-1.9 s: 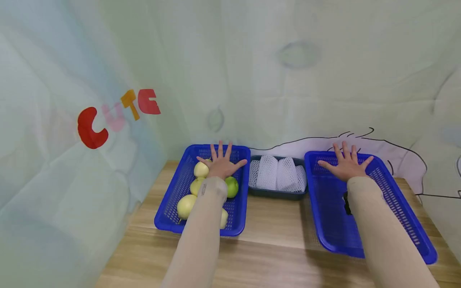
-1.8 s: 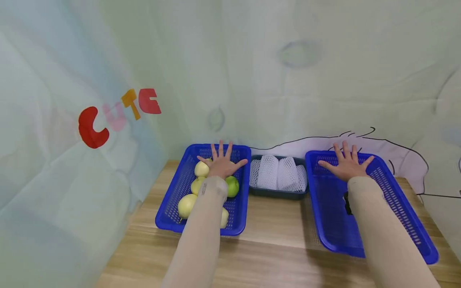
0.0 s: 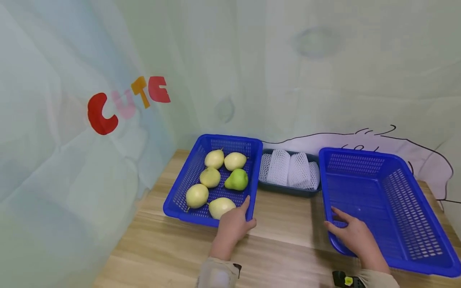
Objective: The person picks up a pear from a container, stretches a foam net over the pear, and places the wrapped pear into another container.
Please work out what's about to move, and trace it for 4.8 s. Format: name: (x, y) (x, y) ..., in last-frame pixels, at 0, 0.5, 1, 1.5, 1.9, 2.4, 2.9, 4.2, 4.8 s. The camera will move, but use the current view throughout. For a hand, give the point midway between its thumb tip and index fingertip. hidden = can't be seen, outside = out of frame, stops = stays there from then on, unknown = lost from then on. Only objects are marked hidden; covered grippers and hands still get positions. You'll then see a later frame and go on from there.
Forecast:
pale yellow pear: (197, 196) (197, 196) (202, 199) (201, 193) (204, 186) (220, 179) (228, 176) (271, 186) (283, 190)
left hand: (243, 207) (197, 173) (195, 193) (197, 187) (202, 181) (214, 174) (222, 170) (262, 182) (275, 186)

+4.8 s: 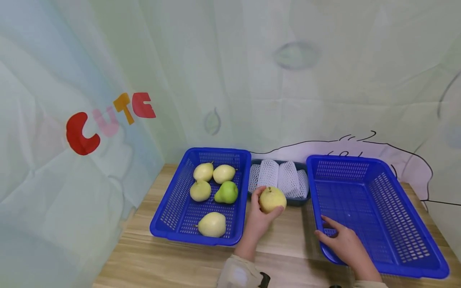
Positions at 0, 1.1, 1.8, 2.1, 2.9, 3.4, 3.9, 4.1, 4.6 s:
pale yellow pear: (272, 200) (279, 217) stops
white foam net: (288, 178) (288, 178) (288, 178) (288, 178) (288, 178) (287, 179) (295, 162) (293, 170) (276, 183)
left hand: (264, 196) (272, 212) (270, 214) (265, 204) (239, 212) (239, 211) (239, 210) (238, 205) (253, 191)
right hand: (308, 222) (308, 222) (308, 222) (307, 222) (287, 180) (284, 177) (298, 168) (298, 177) (284, 192)

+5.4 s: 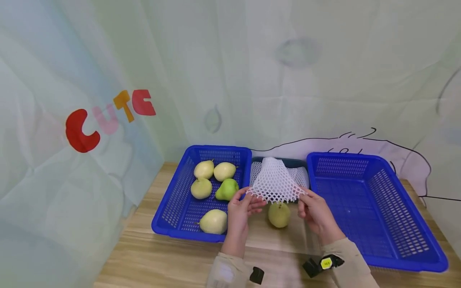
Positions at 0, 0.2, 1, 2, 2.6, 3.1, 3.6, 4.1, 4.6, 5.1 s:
pale yellow pear: (279, 214) (279, 214) (279, 214) (279, 214) (280, 218) (282, 215) (282, 212) (281, 209) (281, 205) (284, 201)
white foam net: (275, 182) (277, 182) (280, 199) (280, 212) (280, 211) (282, 209) (282, 206) (281, 203) (281, 199) (285, 195)
left hand: (244, 189) (246, 192) (255, 195) (258, 209) (260, 211) (262, 213) (260, 211) (261, 207) (260, 203) (260, 200)
right hand: (287, 189) (289, 189) (284, 195) (284, 208) (281, 211) (275, 213) (275, 210) (274, 207) (275, 202) (278, 199)

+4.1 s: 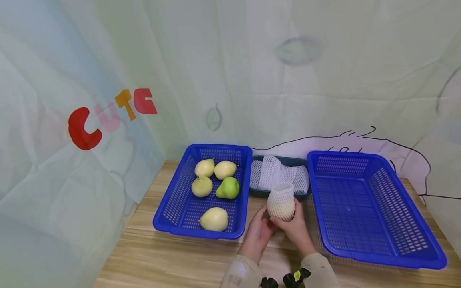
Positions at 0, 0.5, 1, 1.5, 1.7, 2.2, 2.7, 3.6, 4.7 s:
pale yellow pear: (281, 207) (281, 203) (284, 199) (315, 169) (329, 162) (333, 168) (329, 175) stops
white foam net: (281, 202) (281, 198) (285, 193) (318, 164) (331, 156) (334, 164) (329, 172) stops
left hand: (261, 205) (261, 201) (260, 198) (246, 190) (236, 198) (238, 203) (237, 202) (237, 202) (203, 200)
right hand: (274, 205) (275, 200) (278, 197) (307, 170) (321, 159) (326, 167) (323, 177) (328, 166) (306, 196)

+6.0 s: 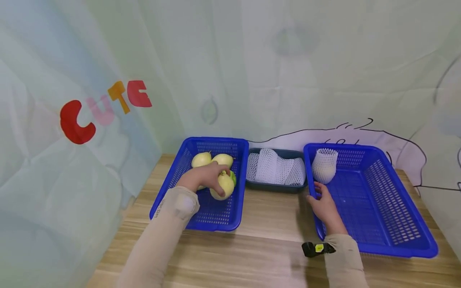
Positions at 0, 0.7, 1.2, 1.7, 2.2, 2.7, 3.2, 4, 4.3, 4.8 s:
pale yellow pear: (222, 186) (232, 178) (257, 184) (271, 186) (275, 195) (277, 204) stops
left hand: (219, 186) (227, 175) (250, 180) (264, 183) (267, 192) (269, 201) (268, 201) (234, 200) stops
right hand: (303, 189) (303, 189) (303, 189) (303, 189) (303, 189) (303, 188) (303, 188) (294, 174) (261, 160) (262, 157)

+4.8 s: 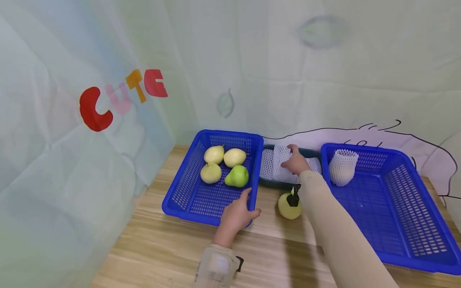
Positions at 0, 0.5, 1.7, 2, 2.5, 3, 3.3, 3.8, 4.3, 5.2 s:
pale yellow pear: (290, 206) (290, 206) (290, 206) (290, 206) (290, 206) (290, 206) (290, 206) (290, 206) (290, 204) (309, 169)
white foam net: (282, 162) (295, 161) (290, 169) (292, 167) (291, 197) (289, 202) (289, 203) (290, 205) (290, 202) (311, 165)
left hand: (246, 197) (248, 192) (252, 177) (250, 176) (269, 188) (266, 192) (264, 195) (264, 199) (268, 204) (274, 180)
right hand: (276, 155) (286, 160) (306, 178) (309, 176) (298, 185) (296, 196) (298, 198) (300, 199) (282, 202) (298, 168)

